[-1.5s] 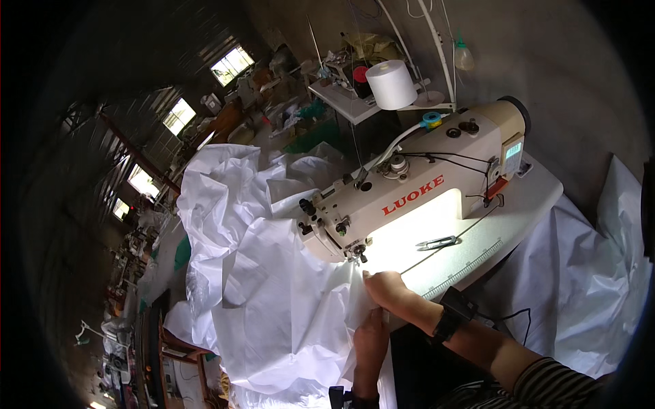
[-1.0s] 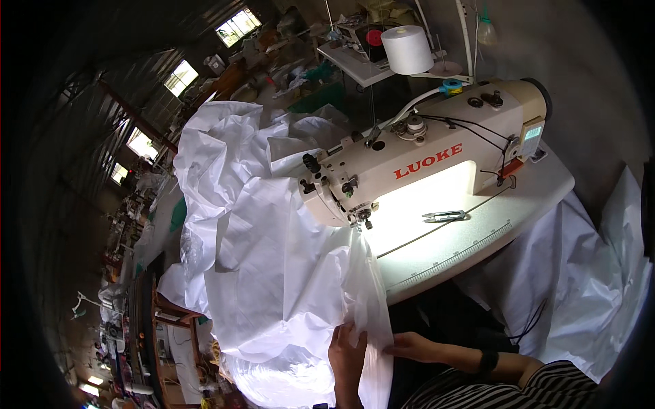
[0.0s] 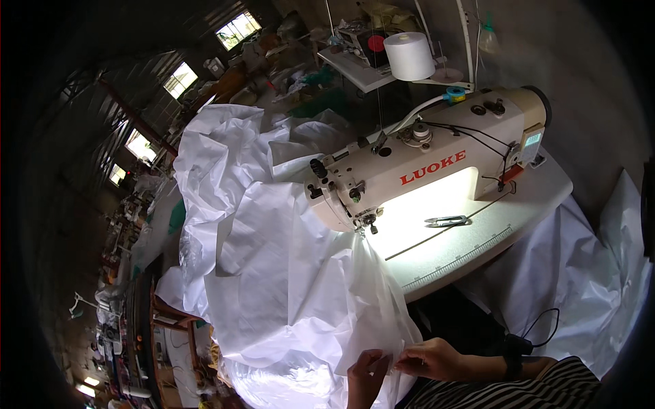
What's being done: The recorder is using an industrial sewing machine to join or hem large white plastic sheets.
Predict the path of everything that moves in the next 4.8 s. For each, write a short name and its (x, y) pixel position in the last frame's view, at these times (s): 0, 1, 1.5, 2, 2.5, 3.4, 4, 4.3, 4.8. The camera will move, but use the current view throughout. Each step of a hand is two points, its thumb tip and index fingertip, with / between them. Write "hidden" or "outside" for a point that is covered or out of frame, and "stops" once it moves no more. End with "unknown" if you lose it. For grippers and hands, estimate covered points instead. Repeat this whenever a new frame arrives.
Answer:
large white plastic sheet: (278, 258) (278, 258) (277, 256) (276, 252) (271, 249) (269, 250) (267, 247) stops
left hand: (385, 358)/(379, 355) (403, 359)/(404, 356) (428, 353)/(426, 353) (357, 366)/(355, 367) (319, 343)/(312, 348) (316, 318)/(307, 316) (317, 317)/(310, 314) (306, 295)/(301, 294) (306, 272)/(299, 270)
right hand: (400, 369)/(401, 363) (417, 379)/(417, 370) (402, 309)/(405, 281) (410, 326)/(401, 301) (387, 286)/(381, 267) (390, 293)/(388, 271) (392, 285)/(384, 267) (381, 281)/(376, 264) (380, 268)/(372, 251)

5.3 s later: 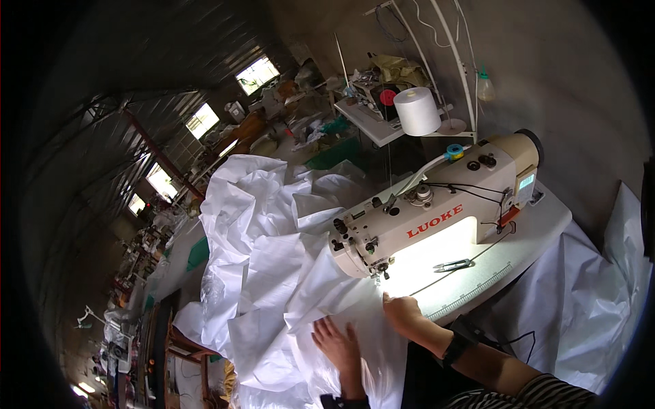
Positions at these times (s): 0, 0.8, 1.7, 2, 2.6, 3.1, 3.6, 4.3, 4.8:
large white plastic sheet: (289, 286) (265, 306) (296, 293) (295, 298) (292, 300) (293, 300) (301, 299) (302, 299) (292, 311)
left hand: (355, 328)/(333, 319) (377, 392)/(368, 374) outside/(407, 401) (337, 359)/(328, 349) (350, 375)/(333, 362) (387, 382)/(383, 367) (278, 362)/(283, 361) (418, 375)/(415, 361) (368, 351)/(362, 345)
right hand: (393, 310)/(386, 294) (345, 386)/(341, 380) (422, 393)/(428, 378) (415, 386)/(412, 380) (424, 377)/(425, 369) (419, 363)/(421, 363) (418, 365)/(419, 365) (430, 376)/(427, 376) (439, 382)/(434, 387)

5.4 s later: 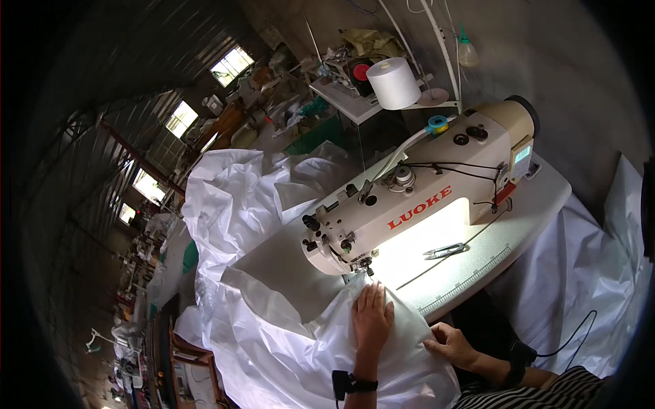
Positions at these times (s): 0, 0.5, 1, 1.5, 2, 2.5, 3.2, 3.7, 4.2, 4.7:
large white plastic sheet: (276, 309) (273, 307) (273, 307) (270, 304) (271, 303) (293, 316) (294, 320) (296, 319) (297, 320) (292, 315)
left hand: (390, 303)/(380, 287) (387, 302)/(378, 286) (385, 299)/(375, 285) (376, 301)/(372, 284) (361, 300)/(362, 292) (423, 393)/(406, 383) outside outside outside outside
right hand: (421, 340)/(422, 333) (426, 336)/(416, 325) (397, 303)/(398, 294) (395, 313)/(385, 298) (387, 305)/(380, 288) (431, 372)/(429, 363) (420, 405)/(420, 400) outside outside (422, 377)/(418, 367)

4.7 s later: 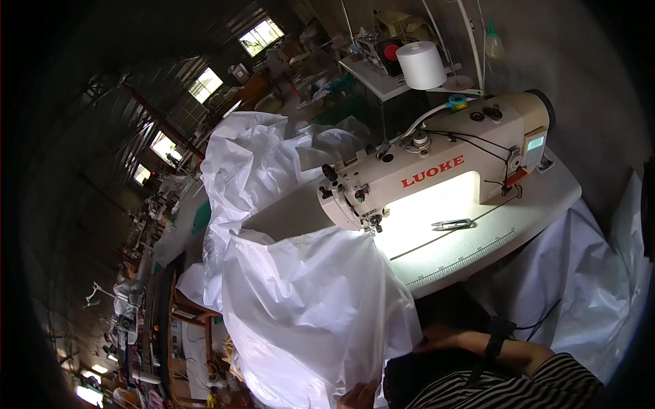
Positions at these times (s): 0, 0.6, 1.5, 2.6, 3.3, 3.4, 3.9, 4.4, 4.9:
large white plastic sheet: (297, 270) (299, 270) (289, 261) (287, 252) (298, 262) (299, 262) (297, 265) (304, 269) (302, 270)
left hand: (371, 390)/(375, 381) (397, 391)/(400, 387) (412, 380)/(414, 377) (380, 328)/(354, 308) (353, 337)/(334, 330) (349, 342)/(333, 338) (358, 383)/(351, 382) (403, 390)/(402, 386) (367, 391)/(365, 387)
right hand: (413, 354)/(411, 344) outside/(422, 407) (400, 303)/(398, 286) (408, 299)/(411, 291) (455, 336)/(458, 331) (456, 332)/(459, 321) (418, 343)/(415, 345) outside (427, 366)/(423, 359)

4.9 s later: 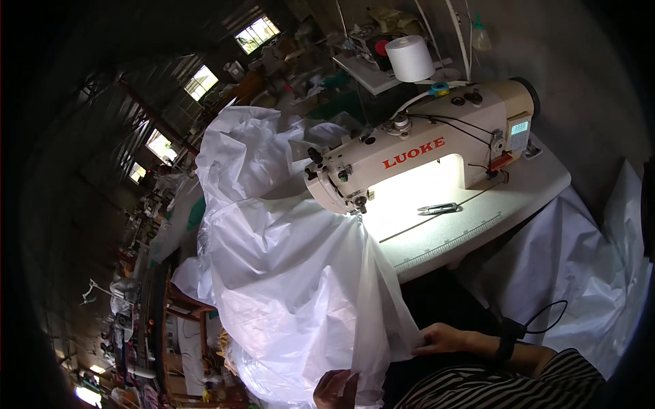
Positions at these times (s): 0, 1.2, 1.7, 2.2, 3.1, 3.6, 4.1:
large white plastic sheet: (291, 254) (286, 245) (284, 234) (277, 230) (284, 229) (285, 234) (287, 236)
left hand: (355, 376)/(353, 371) (404, 372)/(402, 374) (401, 354)/(400, 350) (392, 296)/(387, 294) (389, 313)/(387, 309) (428, 319)/(429, 308) (387, 326)/(370, 309)
right hand: (417, 353)/(413, 346) (395, 331)/(378, 337) (387, 289)/(384, 266) (372, 251)/(371, 234) (404, 346)/(406, 343) (411, 285)/(408, 280) (428, 307)/(424, 315)

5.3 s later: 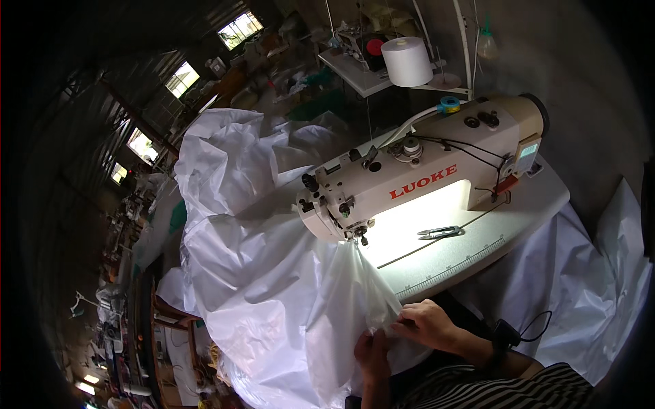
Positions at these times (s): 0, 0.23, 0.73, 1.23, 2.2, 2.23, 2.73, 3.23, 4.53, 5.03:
large white plastic sheet: (274, 260) (274, 260) (272, 261) (272, 261) (271, 257) (270, 258) (271, 260) (272, 259) (261, 245) (259, 246)
left hand: (382, 331)/(382, 332) (378, 333)/(378, 334) (381, 333)/(382, 330) (389, 334)/(379, 326) (395, 331)/(395, 329) (395, 331)/(396, 329) (412, 336)/(409, 333) (364, 361)/(350, 365) (271, 270)/(261, 259) (393, 343)/(367, 335)
right hand: (396, 331)/(402, 325) (397, 328)/(405, 324) (390, 329)/(398, 325) (396, 328)/(405, 324) (404, 353)/(408, 347) (405, 352)/(407, 345) (405, 312)/(397, 292) (409, 316)/(397, 293) (374, 272)/(363, 254) (385, 308)/(381, 282)

